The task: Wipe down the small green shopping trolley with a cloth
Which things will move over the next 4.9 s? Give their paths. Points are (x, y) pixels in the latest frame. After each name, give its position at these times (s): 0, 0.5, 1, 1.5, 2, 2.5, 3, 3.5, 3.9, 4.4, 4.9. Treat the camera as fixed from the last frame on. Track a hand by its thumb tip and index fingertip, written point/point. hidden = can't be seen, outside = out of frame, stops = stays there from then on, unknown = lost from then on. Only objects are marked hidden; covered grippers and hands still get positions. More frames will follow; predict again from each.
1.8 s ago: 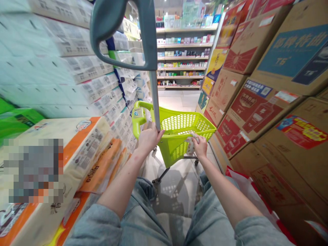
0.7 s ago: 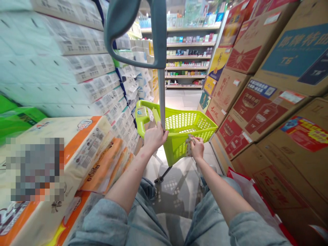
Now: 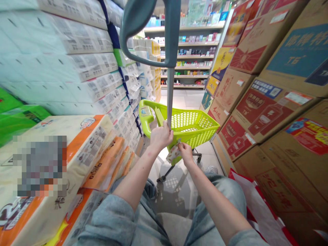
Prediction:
small green shopping trolley: (179, 130) (179, 131) (180, 130) (180, 127) (179, 128) (180, 126) (177, 127) (177, 128) (180, 124) (181, 124) (184, 123)
pale patterned cloth: (174, 153) (177, 155) (173, 148) (177, 136) (180, 140) (179, 126) (178, 106) (179, 113) (179, 132) (184, 135) (180, 132)
left hand: (172, 130)/(165, 126) (172, 131)/(166, 126) (172, 130)/(166, 125) (171, 132)/(168, 127) (166, 129)/(163, 133) (168, 127)/(171, 126) (160, 123)/(163, 121) (162, 124)/(167, 123) (165, 124)/(169, 123) stops
right hand: (179, 143)/(177, 148) (180, 148)/(178, 145) (177, 143)/(177, 139) (178, 133)/(175, 129) (182, 130)/(178, 132) unknown

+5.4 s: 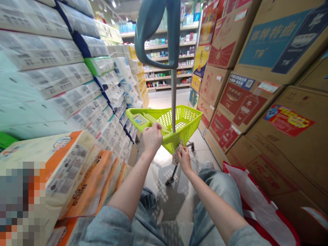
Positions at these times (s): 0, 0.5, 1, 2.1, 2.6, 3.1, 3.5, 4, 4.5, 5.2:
small green shopping trolley: (169, 127) (168, 126) (166, 125) (164, 128) (166, 131) (164, 131) (167, 132) (167, 132) (165, 133) (165, 133)
pale patterned cloth: (176, 155) (175, 151) (177, 155) (170, 140) (187, 141) (172, 146) (188, 143) (181, 136) (177, 135) (181, 134)
left hand: (157, 130)/(161, 128) (160, 130)/(163, 129) (167, 132)/(171, 132) (160, 129)/(160, 122) (148, 125)/(149, 121) (151, 127)/(150, 121) (153, 124)/(152, 128) (158, 128)/(153, 132) (156, 129)/(152, 132) (152, 131)/(149, 139)
right hand: (177, 149)/(179, 141) (177, 151)/(181, 143) (180, 152)/(181, 150) (167, 131)/(169, 138) (177, 131)/(181, 140) (170, 133)/(174, 138) (184, 132)/(188, 139) (182, 126)/(183, 133) (175, 128)/(177, 130) (176, 123)/(179, 132)

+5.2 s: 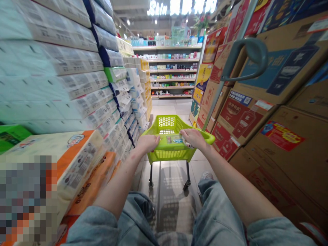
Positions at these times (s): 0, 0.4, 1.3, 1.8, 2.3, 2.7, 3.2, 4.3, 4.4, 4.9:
pale patterned cloth: (186, 141) (189, 135) (177, 141) (176, 139) (184, 134) (188, 136) (205, 133) (184, 136) (185, 136) (180, 132)
left hand: (159, 136)/(155, 143) (160, 139)/(159, 142) (163, 138)/(161, 143) (159, 132)/(158, 137) (157, 132)/(156, 136) (163, 135)/(160, 140) (167, 136)/(164, 140) (166, 137)/(163, 141) (166, 137)/(164, 141) (164, 135)/(162, 140)
right hand: (182, 130)/(184, 138) (180, 131)/(181, 136) (170, 132)/(174, 137) (168, 133)/(173, 138) (167, 140)/(167, 137) (179, 149)/(175, 141) (199, 136)/(196, 131) (182, 129)/(184, 134) (182, 129)/(184, 134) (177, 128)/(178, 134)

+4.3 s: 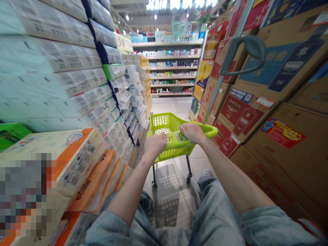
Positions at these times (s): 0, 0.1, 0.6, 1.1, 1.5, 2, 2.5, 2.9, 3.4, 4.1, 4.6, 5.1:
pale patterned cloth: (183, 134) (184, 134) (179, 130) (209, 136) (205, 136) (204, 131) (194, 136) (186, 136) (194, 139) (192, 132) (190, 134) (190, 135)
left hand: (165, 135)/(163, 139) (165, 135)/(163, 139) (163, 133)/(161, 138) (163, 134)/(161, 138) (163, 133)/(161, 138) (168, 135)/(165, 139) (169, 135)/(167, 139) (176, 138)/(173, 137) (165, 136)/(169, 140) (168, 138)/(173, 141) (170, 136)/(175, 138) (173, 136)/(176, 136)
right hand: (181, 127)/(183, 132) (181, 127)/(183, 132) (176, 126)/(178, 131) (206, 127)/(204, 132) (204, 129)/(201, 131) (202, 125)/(201, 131) (191, 126)/(191, 132) (184, 130)/(185, 135) (185, 131)/(183, 136) (184, 139)/(185, 145) (190, 139)/(180, 141) (189, 146)/(185, 136)

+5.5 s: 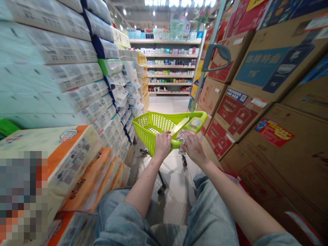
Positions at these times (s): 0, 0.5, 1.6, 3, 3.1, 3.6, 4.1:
small green shopping trolley: (165, 133) (164, 133) (160, 133) (160, 132) (160, 132) (159, 131) (156, 129)
pale patterned cloth: (183, 138) (180, 137) (182, 122) (178, 128) (178, 128) (171, 129) (169, 127)
left hand: (169, 135)/(171, 134) (169, 136)/(171, 136) (167, 138)/(168, 144) (164, 142)/(163, 140) (164, 143)/(162, 144) (166, 141)/(165, 139) (161, 139)/(158, 144)
right hand: (180, 143)/(179, 137) (182, 140)/(179, 138) (186, 120)/(184, 120) (181, 123)/(181, 126) (181, 124)/(181, 125) (177, 130)/(173, 126) (174, 127)/(170, 125)

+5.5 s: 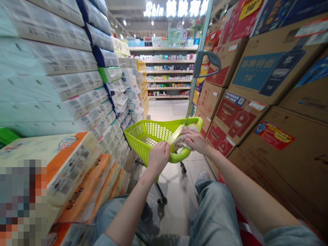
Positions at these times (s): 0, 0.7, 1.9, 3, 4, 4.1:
small green shopping trolley: (160, 139) (162, 141) (166, 146) (164, 147) stops
pale patterned cloth: (183, 137) (183, 155) (193, 136) (185, 131) (185, 126) (184, 125)
left hand: (169, 145)/(170, 149) (167, 146)/(168, 150) (181, 148)/(181, 152) (183, 152)/(179, 159) (185, 154)/(180, 161) (185, 156)/(180, 163)
right hand: (185, 137)/(179, 137) (180, 148)/(182, 150) (194, 135)/(195, 141) (182, 135)/(185, 133) (183, 128)/(183, 129) (182, 128)/(182, 128)

